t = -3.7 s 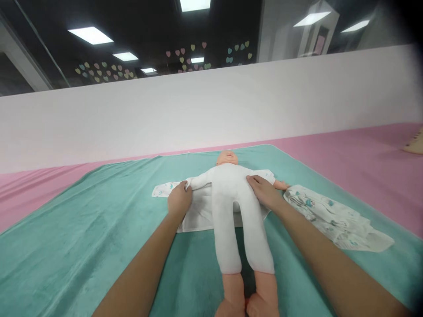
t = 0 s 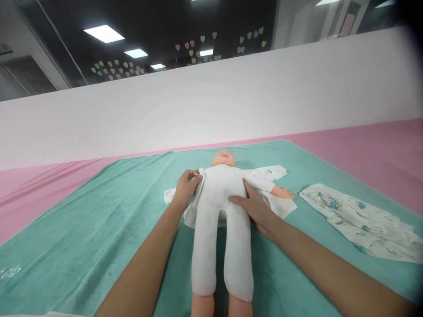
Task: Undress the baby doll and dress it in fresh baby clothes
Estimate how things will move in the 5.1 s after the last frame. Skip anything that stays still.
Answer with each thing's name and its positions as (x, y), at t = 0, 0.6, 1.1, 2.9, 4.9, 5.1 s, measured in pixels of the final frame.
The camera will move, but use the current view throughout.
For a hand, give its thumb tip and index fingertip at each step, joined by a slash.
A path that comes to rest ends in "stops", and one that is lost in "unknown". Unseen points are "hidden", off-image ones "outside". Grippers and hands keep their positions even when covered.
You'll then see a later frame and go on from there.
baby doll: (223, 201) (219, 203) (219, 201) (213, 192) (227, 207) (217, 209)
white printed baby shirt: (194, 199) (201, 196) (196, 194) hidden (244, 175) (232, 179)
left hand: (200, 177)/(199, 178) (212, 166)/(208, 165) (213, 173)/(209, 173) (263, 180)/(260, 179) unknown

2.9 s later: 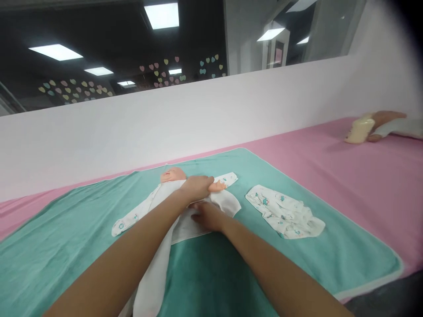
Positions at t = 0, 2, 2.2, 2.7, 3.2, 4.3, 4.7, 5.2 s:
baby doll: (165, 211) (168, 225) (165, 227) (164, 236) (165, 232) (174, 218) (170, 222) (172, 216)
white printed baby shirt: hidden (184, 192) (178, 197) (181, 202) (171, 201) (165, 200) (162, 207) (161, 201)

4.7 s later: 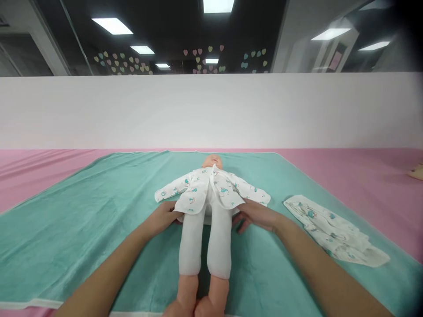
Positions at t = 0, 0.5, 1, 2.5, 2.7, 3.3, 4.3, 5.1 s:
baby doll: (209, 204) (212, 199) (213, 200) (217, 201) stops
white printed baby shirt: (210, 188) (209, 182) (210, 182) (213, 182) (214, 181) (223, 181) (217, 181) (217, 182)
left hand: (186, 213)/(188, 218) (175, 199)/(178, 211) (192, 214)/(186, 220) (189, 204)/(187, 208) (200, 202)/(198, 207) (214, 209)/(217, 210) (214, 202)/(215, 202) (220, 207)/(226, 206)
right hand: (233, 204)/(224, 204) (228, 199)/(231, 191) (232, 196)/(235, 189) (240, 198)/(229, 191) (238, 200)/(228, 194) (237, 200)/(234, 204) (226, 211)/(220, 200) (229, 208)/(222, 202)

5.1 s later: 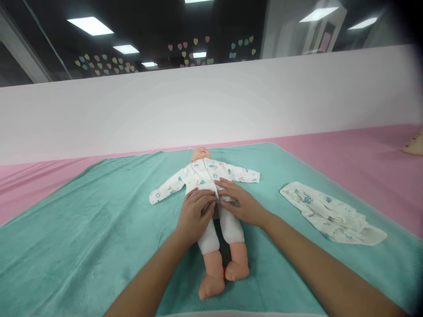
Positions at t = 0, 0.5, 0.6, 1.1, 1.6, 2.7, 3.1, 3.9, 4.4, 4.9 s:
white printed baby pants: (331, 215) (331, 215) (339, 216) (336, 213) (234, 207) (222, 222) (223, 229) (224, 247) (219, 248) (207, 234)
left hand: (213, 203)/(220, 201) (213, 204)/(218, 203) (213, 205)/(219, 204) (214, 206)/(220, 205) (212, 207)/(213, 201) (217, 204)/(212, 194) (217, 205)/(214, 195) (152, 243)/(174, 241) (225, 215)/(221, 194) (180, 188)/(173, 189)
right hand: (224, 203)/(216, 197) (266, 185)/(268, 182) (276, 185)/(277, 181) (273, 181)/(265, 172) (233, 190)/(233, 188) (233, 200)/(222, 182) (227, 216)/(210, 206) (229, 209)/(239, 212) (235, 201)/(230, 204) (236, 214)/(237, 216)

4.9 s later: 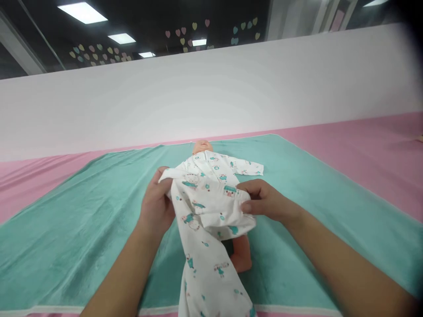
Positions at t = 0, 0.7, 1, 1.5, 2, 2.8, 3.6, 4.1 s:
white printed baby pants: (208, 231) hidden hidden (226, 249) (225, 238) (228, 239) (224, 243) (219, 241)

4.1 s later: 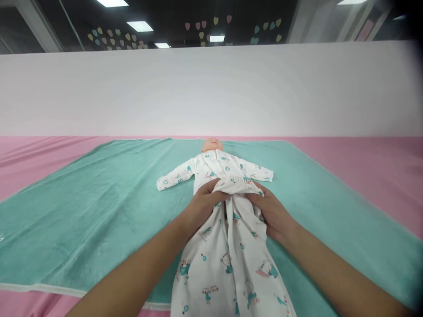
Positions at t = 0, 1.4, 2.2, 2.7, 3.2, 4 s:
white printed baby pants: (230, 245) (221, 245) (228, 240) (230, 243) (227, 239) (226, 245)
left hand: (235, 192)/(241, 185) (234, 186)/(239, 177) (235, 197)/(245, 193) (246, 229)/(251, 216) (238, 192)/(248, 188) (243, 225)/(257, 217)
right hand: (245, 192)/(237, 180) (242, 218)/(226, 204) (248, 212)/(226, 204) (250, 201)/(228, 202) unknown

